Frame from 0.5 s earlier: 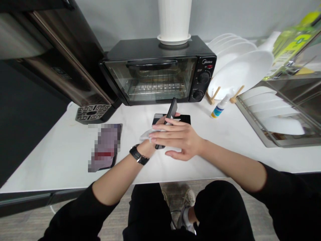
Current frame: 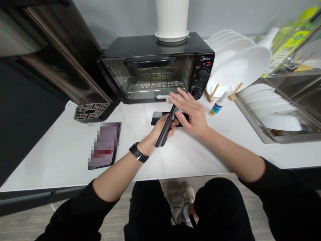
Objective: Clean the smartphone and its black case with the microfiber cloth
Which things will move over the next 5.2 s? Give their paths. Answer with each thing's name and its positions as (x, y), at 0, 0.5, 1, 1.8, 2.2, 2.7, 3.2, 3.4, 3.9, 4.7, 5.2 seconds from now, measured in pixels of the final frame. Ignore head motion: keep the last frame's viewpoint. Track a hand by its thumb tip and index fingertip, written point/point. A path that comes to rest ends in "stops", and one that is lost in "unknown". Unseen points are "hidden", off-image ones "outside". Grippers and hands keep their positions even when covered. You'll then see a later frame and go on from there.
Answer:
smartphone in black case: (168, 125) (165, 124) (169, 90) (183, 119) (182, 128) (184, 120) (182, 130) (184, 124) (183, 120) (184, 116) (182, 123)
gray microfiber cloth: (166, 98) (157, 112) (170, 106) (196, 93) (178, 117) (186, 104) (173, 124) (184, 114) (187, 110) (185, 102) (185, 100)
left hand: (177, 114)/(175, 120) (168, 112)/(175, 121) (159, 98)/(177, 110) (190, 137)/(191, 108) (194, 142)/(194, 128) (188, 136)/(191, 113) (192, 136)/(191, 127) (192, 134)/(187, 124) (191, 132)/(190, 114) (189, 129)/(189, 109) (189, 131)/(189, 118)
right hand: (176, 114)/(166, 100) (169, 124)/(157, 115) (189, 95)/(182, 100) (199, 104)/(193, 93) (188, 142)/(172, 127) (190, 128)/(182, 109) (177, 133)/(172, 127) (177, 131)/(178, 113) (179, 128)/(180, 109) (178, 126)/(179, 100) (179, 126)/(175, 116)

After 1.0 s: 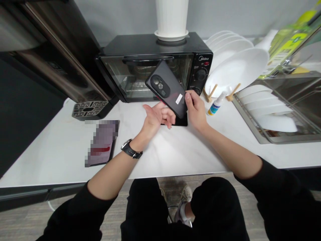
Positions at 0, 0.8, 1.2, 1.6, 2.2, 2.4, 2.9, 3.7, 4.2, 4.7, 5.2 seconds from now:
smartphone in black case: (168, 89) (181, 117) (179, 127) (182, 119) (179, 129) (182, 122) (181, 119) (182, 115) (180, 122) (181, 114) (179, 121)
gray microfiber cloth: (168, 104) (193, 92) (175, 115) (183, 102) (170, 122) (181, 113) (184, 109) (183, 100) (182, 99) (182, 98) (181, 114)
left hand: (156, 97)/(176, 109) (187, 136)/(189, 107) (191, 140)/(192, 127) (186, 134)/(189, 112) (189, 135)/(189, 126) (190, 133)/(185, 123) (189, 131)/(188, 113) (187, 128)/(187, 108) (187, 130)/(187, 117) (186, 127)/(187, 109) (188, 128)/(187, 115)
right hand: (188, 94)/(181, 99) (197, 103)/(190, 91) (184, 140)/(168, 125) (186, 126)/(179, 108) (174, 132)/(169, 125) (174, 130)/(176, 111) (176, 126)/(178, 107) (175, 124)/(177, 98) (176, 124)/(172, 115) (174, 121)/(177, 94) (176, 123)/(172, 113)

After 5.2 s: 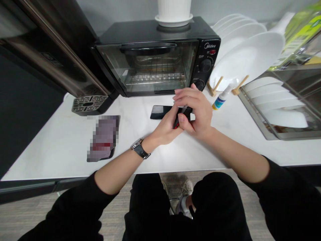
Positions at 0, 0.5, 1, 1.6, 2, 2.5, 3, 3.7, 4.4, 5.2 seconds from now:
smartphone in black case: (182, 116) (184, 109) (182, 117) (183, 109) (182, 117) (183, 110) (180, 118) (182, 113) (182, 109) (183, 109)
gray microfiber cloth: (184, 108) (187, 92) (188, 112) (188, 91) (190, 111) (189, 93) (190, 116) (190, 102) (187, 93) (188, 93)
left hand: (191, 124)/(190, 110) (189, 122)/(192, 104) (191, 125)/(190, 110) (189, 123)/(190, 102) (192, 124)/(192, 109) (190, 122)/(190, 103) (192, 125)/(191, 110) (191, 121)/(190, 109) (189, 122)/(189, 105) (190, 121)/(190, 106)
right hand: (179, 118)/(174, 107) (176, 116)/(179, 90) (179, 118)/(174, 107) (176, 116)/(179, 91) (181, 116)/(176, 110) (178, 116)/(179, 92) (182, 115)/(174, 110) (181, 110)/(176, 98) (177, 110)/(178, 88) (179, 108)/(178, 88)

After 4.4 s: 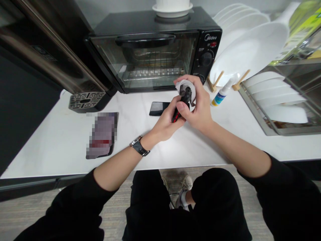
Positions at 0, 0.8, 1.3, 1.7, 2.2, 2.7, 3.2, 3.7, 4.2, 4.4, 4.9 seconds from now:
smartphone in black case: (182, 105) (182, 105) (180, 110) (176, 110) (173, 114) (170, 113) (172, 117) (161, 109) (172, 120) (172, 121) (171, 119)
gray microfiber cloth: (187, 87) (187, 87) (186, 83) (179, 85) (167, 91) (177, 90) (167, 93) (162, 119) (176, 90) (174, 89) (169, 95)
left hand: (188, 118)/(188, 101) (189, 117)/(189, 101) (183, 106)/(184, 94) (173, 97)/(177, 89) (162, 89)/(178, 89) (176, 102)/(172, 99) (160, 91)/(175, 88) (145, 88)/(157, 80) (164, 92)/(182, 94) (162, 91)/(180, 93) (160, 88)/(175, 85)
right hand: (176, 105)/(177, 82) (178, 103)/(177, 82) (193, 84)/(181, 81) (189, 88)/(180, 81) (172, 101)/(169, 99) (186, 88)/(182, 87) (172, 101)/(164, 99) (167, 123)/(166, 128) (175, 94)/(172, 92) (172, 96)/(169, 94) (169, 104)/(164, 104)

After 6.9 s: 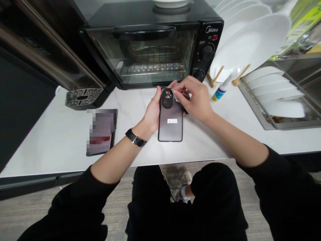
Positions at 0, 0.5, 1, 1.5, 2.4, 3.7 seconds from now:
smartphone in black case: (171, 115) (170, 114) (168, 110) (173, 122) stops
gray microfiber cloth: (179, 96) (164, 111) (169, 108) (172, 106) (178, 93) (178, 93)
left hand: (160, 85)/(176, 80) (160, 85)/(174, 80) (152, 84)/(167, 77) (168, 90)/(181, 89) (166, 87)/(179, 87) (168, 89)/(183, 91)
right hand: (173, 92)/(174, 96) (161, 118)/(162, 119) (171, 112)/(172, 115) (168, 101)/(170, 105) (176, 91)/(176, 95) (176, 89)/(177, 93)

